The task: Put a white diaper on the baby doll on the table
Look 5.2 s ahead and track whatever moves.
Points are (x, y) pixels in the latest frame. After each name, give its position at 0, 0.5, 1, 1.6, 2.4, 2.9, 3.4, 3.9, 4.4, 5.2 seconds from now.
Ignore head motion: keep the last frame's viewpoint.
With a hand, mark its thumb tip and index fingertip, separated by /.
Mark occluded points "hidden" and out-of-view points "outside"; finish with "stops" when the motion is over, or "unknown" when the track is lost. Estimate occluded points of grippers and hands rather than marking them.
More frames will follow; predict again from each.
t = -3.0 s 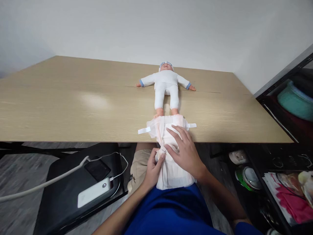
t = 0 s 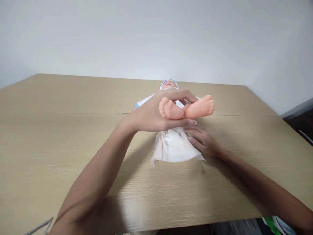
baby doll in white outfit: (170, 104) (176, 114) (172, 115) (170, 127) stops
white diaper with orange print: (175, 142) (176, 147) (175, 142) (175, 141) (173, 116) (171, 113) (172, 115) (170, 130) (175, 132) (172, 137)
left hand: (195, 124)/(198, 110) (193, 147)/(201, 140) (151, 153)/(161, 147) (151, 152)/(166, 151) (161, 106)/(159, 111) (165, 96)/(159, 104) (164, 99)/(158, 108) (158, 111)/(151, 121) (176, 113)/(178, 108) (189, 128)/(186, 120)
right hand: (190, 138)/(184, 133) (188, 137)/(186, 119) (201, 140)/(190, 141) (202, 142)/(192, 143) (187, 108)/(186, 112) (179, 103)/(178, 104) (183, 103)/(178, 108) (191, 123)/(191, 123) (191, 127)/(193, 127) (183, 120)/(192, 126)

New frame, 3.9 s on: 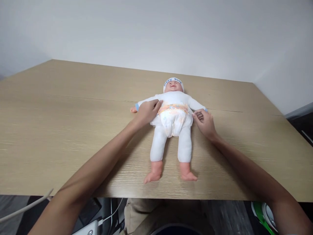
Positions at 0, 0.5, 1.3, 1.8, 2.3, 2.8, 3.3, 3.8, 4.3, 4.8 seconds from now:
white diaper with orange print: (173, 119) (176, 122) (174, 126) (174, 127) (174, 127) (173, 126) (173, 121) (170, 121) (172, 123) (172, 124)
left hand: (162, 101)/(155, 109) (179, 103)/(181, 98) (191, 118)/(188, 112) (189, 117)/(186, 111) (188, 116)/(186, 111) (182, 108)/(188, 107) (157, 109)/(161, 108) (150, 120)/(147, 119) (147, 115)/(143, 122) (149, 108)/(144, 118)
right hand: (192, 115)/(193, 115) (193, 119)/(195, 119) (186, 110)/(194, 117) (183, 108)/(189, 114) (185, 108)/(186, 114) (190, 127)/(184, 112) (190, 128)/(185, 113) (168, 113)/(165, 101) (160, 105)/(154, 105) (154, 114)/(161, 119)

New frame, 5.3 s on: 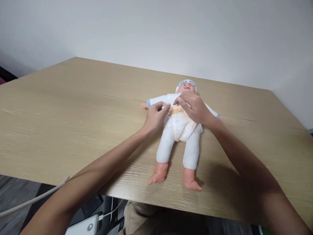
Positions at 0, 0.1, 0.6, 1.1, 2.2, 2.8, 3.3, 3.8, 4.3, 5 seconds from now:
left hand: (170, 105)/(165, 114) (173, 106)/(169, 114) (177, 117)/(174, 112) (171, 108)/(170, 110) (179, 136)/(170, 138) (177, 136)/(169, 138) (176, 135)/(165, 130) (177, 136)/(172, 130) (178, 135)/(176, 134) (179, 135)/(177, 135)
right hand: (178, 100)/(175, 107) (181, 101)/(181, 108) (173, 111)/(181, 114) (178, 111)/(181, 108) (189, 140)/(190, 138) (187, 146)/(186, 139) (189, 139)/(197, 134) (189, 141)/(191, 136) (190, 139)/(189, 139) (185, 138)/(188, 142)

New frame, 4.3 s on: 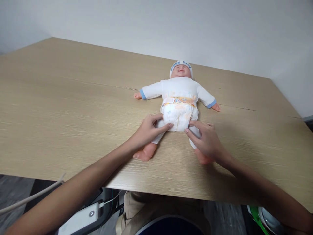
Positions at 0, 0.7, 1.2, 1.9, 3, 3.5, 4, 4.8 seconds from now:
baby doll in white outfit: (179, 106) (179, 106) (179, 106) (179, 106) (178, 109) (193, 133) outside outside
white diaper with orange print: (179, 114) (178, 115) (178, 115) (179, 115) (178, 116) (197, 142) outside outside
left hand: (174, 125)/(172, 125) (176, 125)/(173, 125) (173, 119)/(175, 118) (169, 123)/(169, 119) (157, 100)/(153, 96) (159, 137)/(155, 126) outside outside
right hand: (186, 129)/(186, 129) (181, 128)/(185, 133) (182, 128)/(182, 124) (187, 135)/(187, 126) (198, 104)/(200, 101) (204, 123)/(203, 116) outside/(197, 217) (198, 223)/(193, 216)

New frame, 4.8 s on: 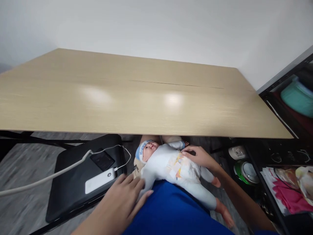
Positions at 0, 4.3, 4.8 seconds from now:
baby doll in white outfit: (174, 168) hidden (162, 173)
white diaper with orange print: (183, 170) (175, 149) (170, 141)
right hand: (183, 153)/(181, 154) (176, 145)/(174, 142) (176, 150)/(174, 149)

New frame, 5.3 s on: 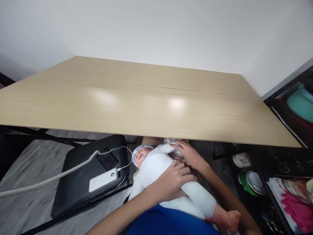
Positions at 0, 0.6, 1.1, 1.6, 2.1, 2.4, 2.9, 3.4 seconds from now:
baby doll in white outfit: (164, 176) (162, 181) (185, 199) (173, 122) (171, 103) (170, 94) (170, 82) (170, 81)
left hand: (191, 191)/(198, 182) (143, 186)/(141, 181) (141, 178)/(138, 151) (156, 115)/(152, 111) (158, 100)/(152, 95) (160, 95)/(154, 90) (161, 84)/(155, 81) (161, 84)/(155, 80)
right hand: (175, 156)/(168, 147) (168, 153)/(164, 150) (192, 145)/(184, 137) (196, 115)/(197, 114) (193, 103)/(193, 99) (191, 98)/(192, 94) (187, 87)/(190, 85) (185, 86)/(189, 86)

